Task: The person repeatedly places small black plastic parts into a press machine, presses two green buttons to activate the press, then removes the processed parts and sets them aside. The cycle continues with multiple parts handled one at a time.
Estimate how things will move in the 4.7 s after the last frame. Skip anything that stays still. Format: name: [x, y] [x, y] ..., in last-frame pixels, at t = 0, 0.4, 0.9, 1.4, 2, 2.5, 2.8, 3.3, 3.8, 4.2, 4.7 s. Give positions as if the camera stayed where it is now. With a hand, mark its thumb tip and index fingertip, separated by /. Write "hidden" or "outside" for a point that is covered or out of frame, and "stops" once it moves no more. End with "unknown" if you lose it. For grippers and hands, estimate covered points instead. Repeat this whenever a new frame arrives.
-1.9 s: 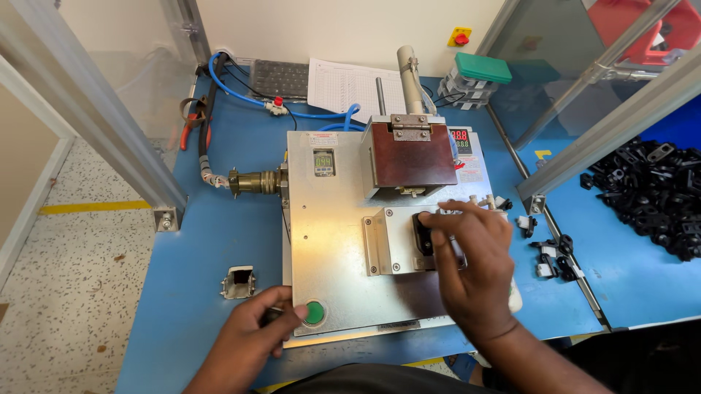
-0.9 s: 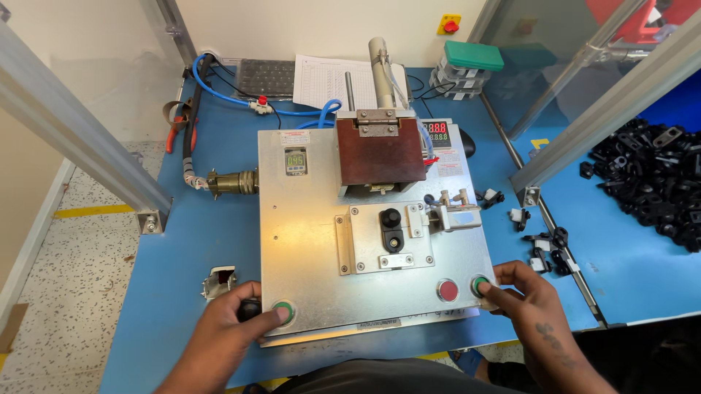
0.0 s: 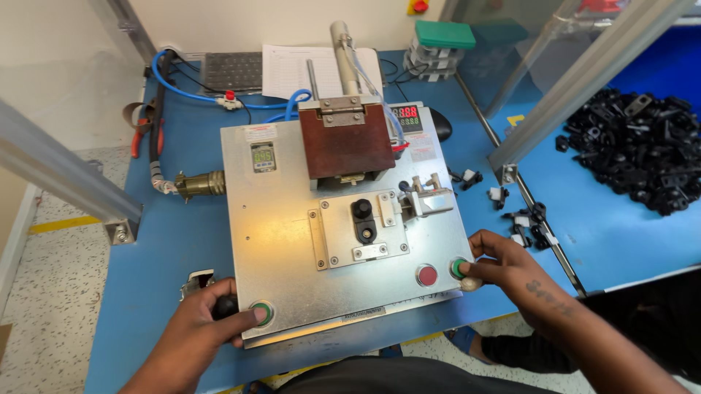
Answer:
black plastic part with white clip: [225, 308] [215, 313] [209, 311] [312, 228] [201, 222] [220, 325] [220, 320] [219, 351] [196, 365] [201, 368] hidden
black plastic part with white clip: [364, 221] [364, 221] [364, 221] [364, 221] [239, 220] [236, 309] [229, 308] [229, 329] [214, 335] [217, 321] [222, 320]
black plastic part with white clip: hidden hidden hidden [477, 190] [372, 224] [363, 221] [363, 221] [363, 221] [359, 217] [360, 223] [363, 222]
left hand: [269, 308]/[260, 306] [256, 311]/[245, 305] [262, 308]/[242, 298] [355, 227]/[335, 201] [244, 211]/[232, 201] [270, 309]/[256, 306] [266, 310]/[249, 303] [238, 301]/[239, 300] [206, 308]/[218, 302] [234, 311]/[234, 319] [260, 319]/[242, 313]
right hand: [453, 264]/[457, 263] [454, 267]/[455, 264] [455, 220]/[443, 217] [482, 196]/[485, 179] [374, 222]/[368, 200] [415, 240]/[425, 198] [461, 271]/[460, 269] [440, 237]/[447, 202] [366, 236]/[358, 226] [373, 218]/[362, 212] [403, 235]/[398, 215]

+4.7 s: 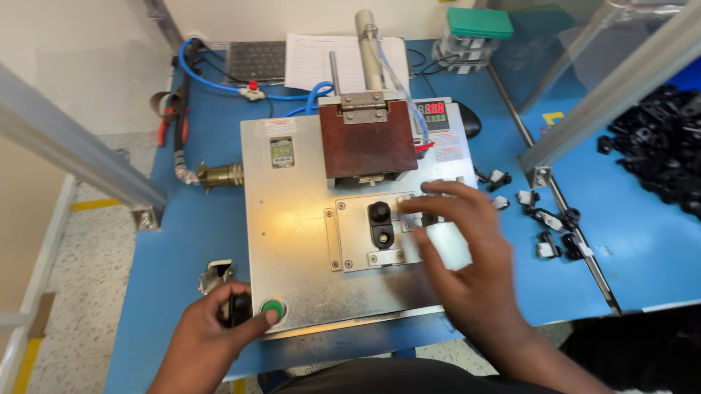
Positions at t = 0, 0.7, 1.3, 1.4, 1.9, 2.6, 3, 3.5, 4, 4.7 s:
black plastic part with white clip: [239, 309] [236, 303] [236, 302] [234, 302] [225, 303] [254, 232] [357, 203] [204, 234] [226, 290] [218, 300]
black plastic part with white clip: [381, 224] [381, 224] [381, 224] [381, 224] [381, 224] [381, 224] [380, 220] [241, 244] [241, 293] [238, 302]
black plastic part with white clip: hidden hidden hidden hidden hidden hidden [521, 221] [386, 221] [379, 221] [379, 221]
left hand: [275, 310]/[258, 303] [278, 304]/[265, 298] [277, 301]/[266, 299] [274, 301]/[263, 298] [265, 303]/[257, 296] [295, 233]/[295, 227] [390, 218]/[373, 193] [243, 220]/[239, 215] [275, 295]/[258, 288] [275, 301]/[254, 292]
right hand: [423, 239]/[418, 217] [470, 267]/[477, 265] [473, 268]/[473, 265] [472, 269]/[472, 267] [470, 270]/[468, 265] [474, 238]/[478, 227] [529, 244]/[522, 211] [383, 222]/[381, 196] [400, 237]/[395, 191] [476, 272]/[478, 270]

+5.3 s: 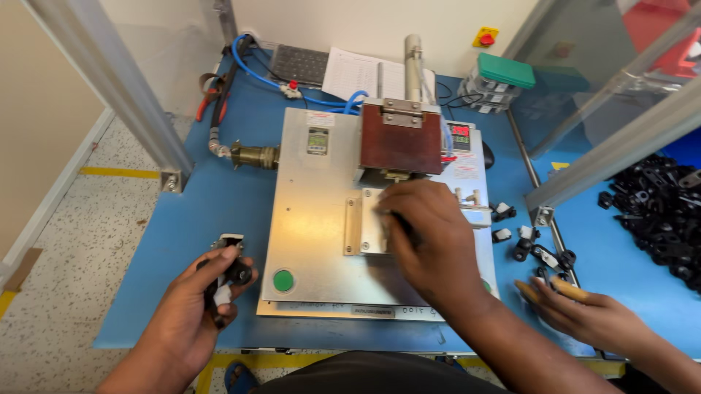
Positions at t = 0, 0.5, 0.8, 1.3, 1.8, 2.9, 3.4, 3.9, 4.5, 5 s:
black plastic part with white clip: [238, 273] [239, 276] [235, 274] [245, 267] [232, 265] [367, 189] [239, 195] [232, 263] [230, 262] hidden
black plastic part with white clip: [403, 224] [400, 218] [400, 219] [399, 218] [399, 218] [395, 216] [279, 214] [251, 265] [248, 266] hidden
black plastic part with white clip: hidden hidden hidden hidden [521, 250] [520, 253] [403, 214] [402, 218] [383, 220] [398, 216]
left hand: [227, 249]/[233, 256] [240, 248]/[243, 254] [264, 263]/[259, 270] [291, 279]/[272, 280] [279, 279]/[258, 284] [396, 217]/[383, 193] [283, 199]/[278, 192] [288, 274]/[267, 262] [282, 280]/[257, 268] [22, 339]/outside
right hand: [388, 217]/[386, 201] [412, 213]/[405, 209] [417, 213]/[406, 203] [487, 261]/[499, 242] [468, 289]/[470, 292] [533, 254]/[527, 244] [414, 213]/[412, 194] [402, 220]/[400, 195] [467, 283]/[472, 294] [393, 250]/[393, 223]

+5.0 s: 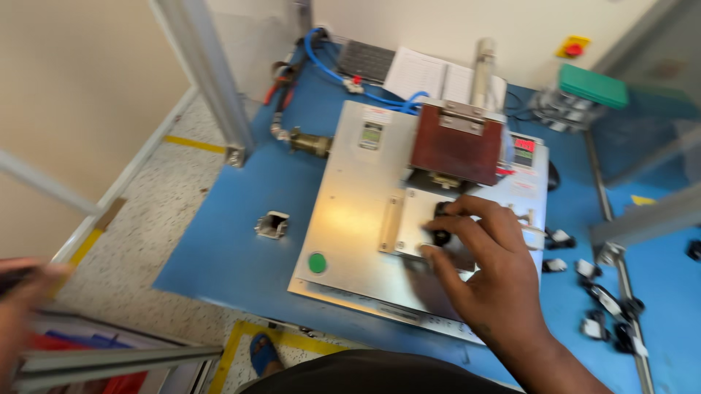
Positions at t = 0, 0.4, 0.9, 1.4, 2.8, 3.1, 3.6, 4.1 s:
black plastic part with white clip: [442, 223] [459, 226] [457, 231] [453, 231] [420, 220] [420, 220] [437, 224] [291, 229]
black plastic part with white clip: [594, 326] [594, 326] [594, 326] [594, 326] [594, 326] [588, 325] [561, 278] [445, 226]
left hand: [103, 269]/[82, 268] [50, 312]/[33, 317] [92, 255]/[83, 258] [319, 257]/[318, 243] [303, 255]/[286, 244] [386, 234]/[381, 197] [454, 228]/[439, 206] [293, 204]/[289, 207]
right hand: [431, 256]/[435, 229] [438, 242]/[454, 222] [452, 222]/[455, 218] [463, 214]/[464, 214] [505, 313]/[496, 307] [588, 330]/[606, 328] [574, 289]/[561, 271] [441, 221]/[444, 199]

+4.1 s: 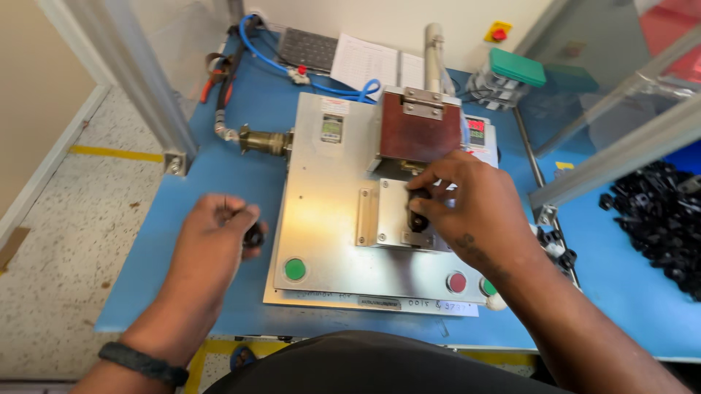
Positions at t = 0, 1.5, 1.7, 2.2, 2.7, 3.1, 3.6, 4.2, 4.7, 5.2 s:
black plastic part with white clip: [253, 234] [259, 263] [265, 265] [272, 262] [273, 259] [263, 261] [235, 257] [209, 245] [354, 192] [302, 224]
black plastic part with white clip: [417, 210] [419, 214] [418, 209] [417, 210] [419, 211] [420, 210] [420, 210] [420, 210] [417, 208] [408, 170]
black plastic part with white clip: hidden hidden hidden hidden hidden hidden hidden hidden [483, 202] [442, 207]
left hand: [254, 208]/[249, 211] [305, 284]/[292, 261] [306, 283]/[293, 261] [307, 277]/[298, 269] [310, 272]/[298, 273] [302, 267]/[295, 265] [280, 264]/[267, 261] [265, 251]/[246, 222] [403, 216]/[394, 184] [417, 163]/[396, 152]
right hand: [412, 206]/[412, 183] [409, 222]/[416, 195] [415, 219]/[424, 190] [440, 206]/[434, 196] [434, 208]/[426, 199] [496, 263]/[512, 252] [474, 281]/[475, 287] [484, 254]/[472, 258] [487, 208]/[487, 190] [447, 205]/[442, 186]

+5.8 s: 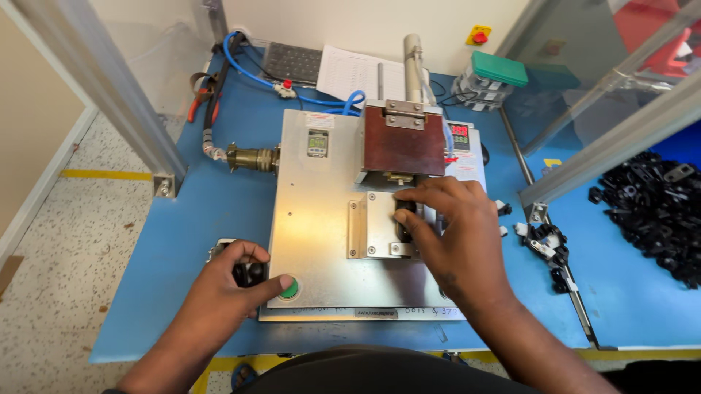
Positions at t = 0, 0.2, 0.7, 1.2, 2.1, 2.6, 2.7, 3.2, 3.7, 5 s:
black plastic part with white clip: [242, 275] [243, 276] [237, 277] [211, 289] [235, 281] [244, 282] [240, 283] [226, 283] [208, 276] [224, 236]
black plastic part with white clip: [257, 274] [258, 275] [252, 276] [235, 290] [257, 274] [260, 279] [257, 280] [246, 280] [232, 275] [243, 226]
black plastic part with white clip: [404, 218] [402, 219] [402, 219] [403, 218] [404, 221] [406, 220] [406, 220] [406, 220] [406, 220] [268, 240]
left hand: [291, 277]/[271, 268] [296, 285]/[284, 275] [289, 283]/[276, 276] [241, 266]/[240, 270] [281, 277]/[278, 272] [295, 285]/[284, 280] [295, 287]/[284, 283] [279, 288]/[260, 286] [259, 280]/[240, 272] [269, 222]/[262, 217]
right hand: [400, 216]/[400, 194] [447, 248]/[464, 203] [468, 283]/[470, 284] [409, 234]/[418, 209] [421, 207]/[415, 205] [476, 241]/[493, 225] [483, 270]/[498, 263] [466, 287]/[470, 288] [453, 279]/[455, 265] [414, 226]/[405, 203]

